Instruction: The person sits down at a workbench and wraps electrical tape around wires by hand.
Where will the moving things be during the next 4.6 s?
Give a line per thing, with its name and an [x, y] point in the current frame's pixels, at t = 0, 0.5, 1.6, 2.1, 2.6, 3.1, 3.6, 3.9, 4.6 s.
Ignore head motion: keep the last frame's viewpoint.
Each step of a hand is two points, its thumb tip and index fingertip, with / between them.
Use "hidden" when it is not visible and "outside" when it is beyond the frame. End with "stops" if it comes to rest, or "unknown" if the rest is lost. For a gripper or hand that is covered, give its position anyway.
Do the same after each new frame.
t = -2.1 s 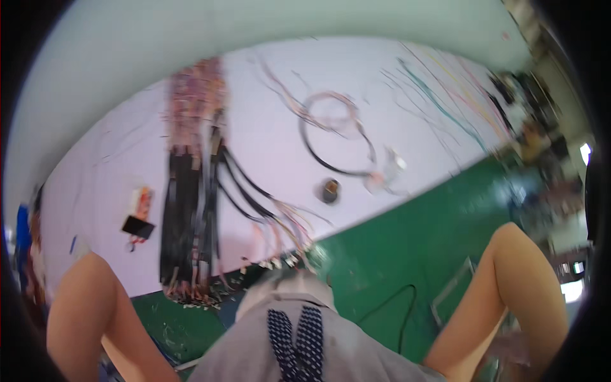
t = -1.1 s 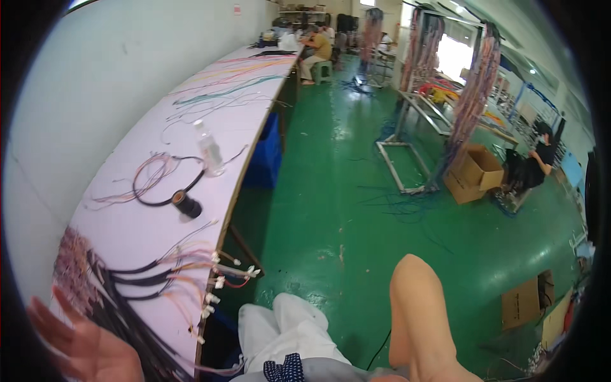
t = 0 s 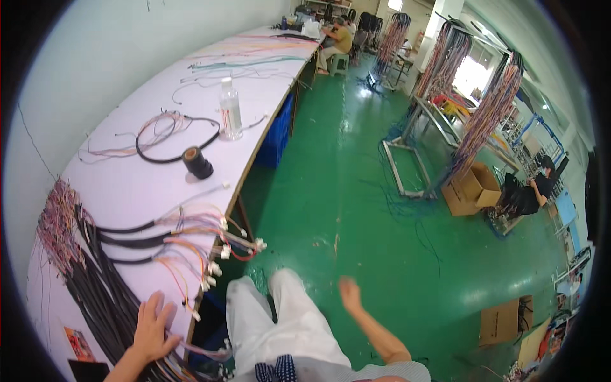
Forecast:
black-sleeved multicolor wire harness: [153, 322] [153, 322] [153, 322] [153, 322] [153, 322] [153, 322] [153, 322] [153, 322] [179, 288]
left hand: [179, 338]/[168, 309] [164, 336]/[172, 327] [242, 300]/[227, 294] [234, 345]/[231, 347] [239, 293]/[237, 294] [218, 282]/[225, 284] [306, 367]/[301, 368] [320, 373]/[317, 372] [261, 324]/[256, 310]
right hand: [342, 288]/[340, 284] [297, 307]/[293, 303] [298, 266]/[302, 265] [347, 335]/[356, 332] [305, 267]/[308, 262] [281, 309]/[282, 305] [315, 343]/[315, 340] [209, 332]/[201, 314] [274, 326]/[270, 320]

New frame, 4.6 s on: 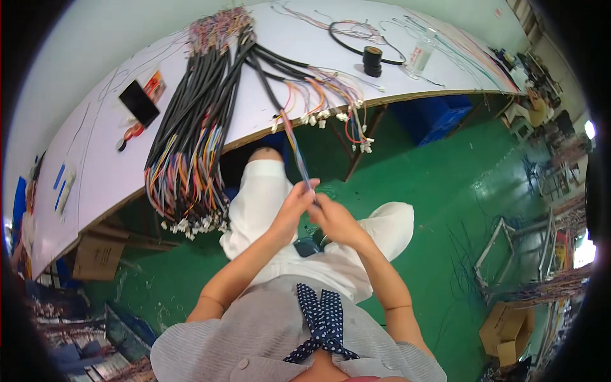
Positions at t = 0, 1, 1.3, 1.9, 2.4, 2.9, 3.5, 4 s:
black electrical tape roll: [372, 53] hidden hidden [345, 83] [363, 136] [382, 161] [396, 163] hidden
short stack of black tape rolls: [372, 64] hidden hidden [326, 88] [349, 123] [319, 69] [321, 63] [322, 59]
black-sleeved multicolor wire harness: [283, 113] [280, 105] [275, 105] [277, 80] hidden hidden [283, 105] [283, 105]
left hand: [308, 191]/[315, 184] [315, 159]/[302, 135] [302, 169]/[303, 151] [307, 98]/[302, 80] [344, 101]/[354, 110] [330, 56]/[327, 55] [325, 58]/[328, 46] [327, 164]/[325, 174]
right hand: [315, 203]/[316, 199] [361, 54]/[368, 46] [356, 60]/[361, 53] [329, 87]/[344, 87] [347, 136]/[364, 132] [366, 154]/[368, 146] [385, 170]/[400, 155] [329, 187]/[321, 179]

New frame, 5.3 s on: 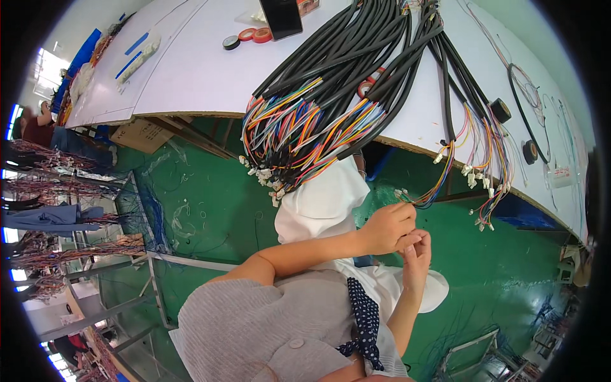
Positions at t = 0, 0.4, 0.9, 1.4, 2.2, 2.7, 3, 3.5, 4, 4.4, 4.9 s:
black electrical tape roll: hidden [404, 231] [407, 260] [416, 250] [440, 345] [443, 318] [428, 255] [419, 254] [392, 247] [398, 254] [362, 229]
black-sleeved multicolor wire harness: [451, 140] [451, 140] [451, 140] [451, 140] [451, 140] [451, 140] [451, 140] [462, 154] [460, 172] [454, 164] [436, 172]
left hand: [417, 243]/[409, 234] [402, 243]/[400, 230] [401, 275]/[397, 263] [393, 257]/[407, 230] [414, 354]/[439, 342] [400, 236]/[406, 208] [392, 209]/[397, 197] [369, 245]/[369, 242] [362, 244]/[365, 238] [357, 222]/[359, 214] [350, 246]/[352, 229]
right hand: [409, 244]/[413, 233] [405, 241]/[411, 237] [422, 263]/[418, 255] [409, 258]/[424, 239] [418, 356]/[437, 356] [445, 317]/[455, 308] [441, 250]/[435, 247] [415, 256]/[416, 244] [380, 248]/[384, 236] [380, 250]/[393, 233] [369, 243]/[358, 213]

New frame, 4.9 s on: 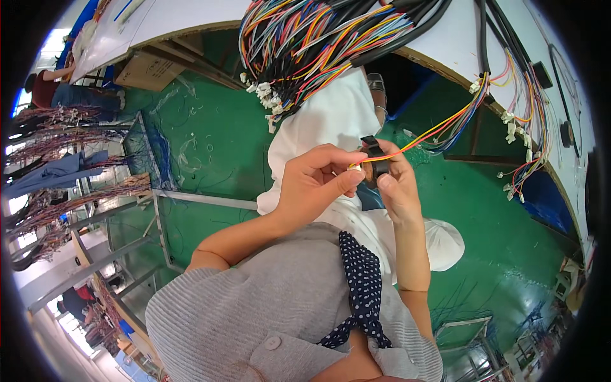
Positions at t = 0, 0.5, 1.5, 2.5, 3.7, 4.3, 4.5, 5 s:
black electrical tape roll: [375, 160] [367, 165] [366, 175] [368, 173] [381, 149] [409, 177] [373, 142] [405, 161]
black-sleeved multicolor wire harness: [484, 74] [474, 72] [478, 73] [474, 69] stops
left hand: [358, 177]/[362, 157] [352, 175]/[353, 159] [357, 166]/[352, 169] [357, 181]/[356, 192] [373, 170]/[359, 192] [372, 169]/[360, 188] [379, 176]/[369, 192] [394, 167]/[390, 185]
right hand: [383, 177]/[372, 142] [364, 192]/[367, 141] [363, 200]/[378, 130] [370, 196]/[355, 145] [403, 179]/[382, 130] [419, 171]/[392, 172] [459, 148]/[406, 141] [406, 171]/[386, 142]

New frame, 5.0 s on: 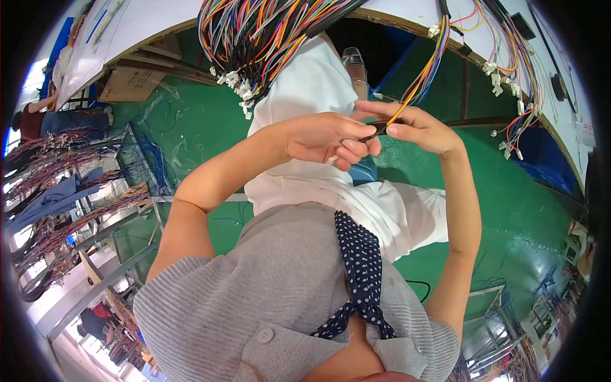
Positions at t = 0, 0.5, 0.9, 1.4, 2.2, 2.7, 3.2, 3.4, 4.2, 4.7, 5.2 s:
black electrical tape roll: [386, 125] [396, 117] [390, 121] [378, 117] [486, 167] [433, 185] [383, 160] [364, 136] [369, 139] [371, 158] [322, 127]
black-sleeved multicolor wire harness: [445, 16] [445, 19] [446, 17] [442, 16] [425, 23] [447, 32] [441, 11] [438, 7] [432, 4] [420, 2] [407, 2]
left hand: [375, 133]/[374, 153] [373, 140]/[367, 156] [367, 134]/[366, 153] [371, 145]/[368, 159] [378, 126]/[380, 116] [353, 141]/[350, 123] [339, 171]/[332, 164] [330, 157]/[331, 139] [325, 129]/[332, 119] [304, 116]/[305, 117] [306, 127]/[303, 127]
right hand: [388, 136]/[364, 108] [430, 102]/[394, 120] [390, 145]/[367, 106] [375, 131]/[368, 110] [513, 166]/[503, 158] [458, 195]/[420, 170] [378, 178]/[354, 147] [349, 148]/[343, 108] [350, 131]/[355, 129] [346, 167]/[369, 124] [322, 147]/[316, 106]

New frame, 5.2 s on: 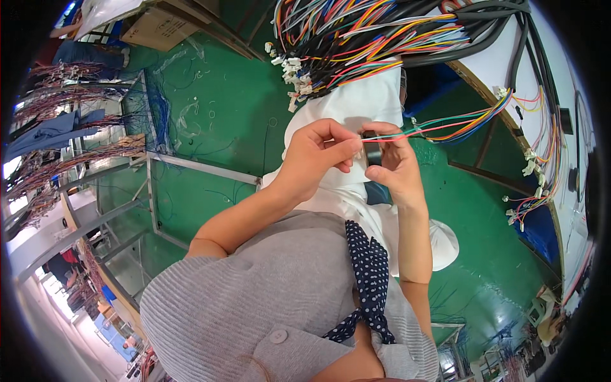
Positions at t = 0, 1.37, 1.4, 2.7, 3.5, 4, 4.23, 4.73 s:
black electrical tape roll: [372, 151] [389, 143] [371, 137] [386, 138] [407, 154] [405, 146] [396, 163] [407, 180]
black-sleeved multicolor wire harness: [509, 91] [506, 83] [506, 84] [510, 88] [509, 99] [505, 99] [497, 89] [515, 119]
left hand: [356, 145]/[352, 143] [363, 171]/[361, 171] [364, 171]/[362, 172] [376, 169]/[368, 185] [375, 169]/[363, 187] [377, 176]/[364, 187] [376, 178]/[366, 187] [373, 171]/[356, 189]
right hand: [369, 172]/[370, 126] [439, 167]/[389, 165] [433, 171]/[385, 157] [446, 158]/[400, 138] [399, 181]/[390, 138] [410, 163]/[397, 133] [413, 168]/[402, 161] [398, 182]/[392, 169]

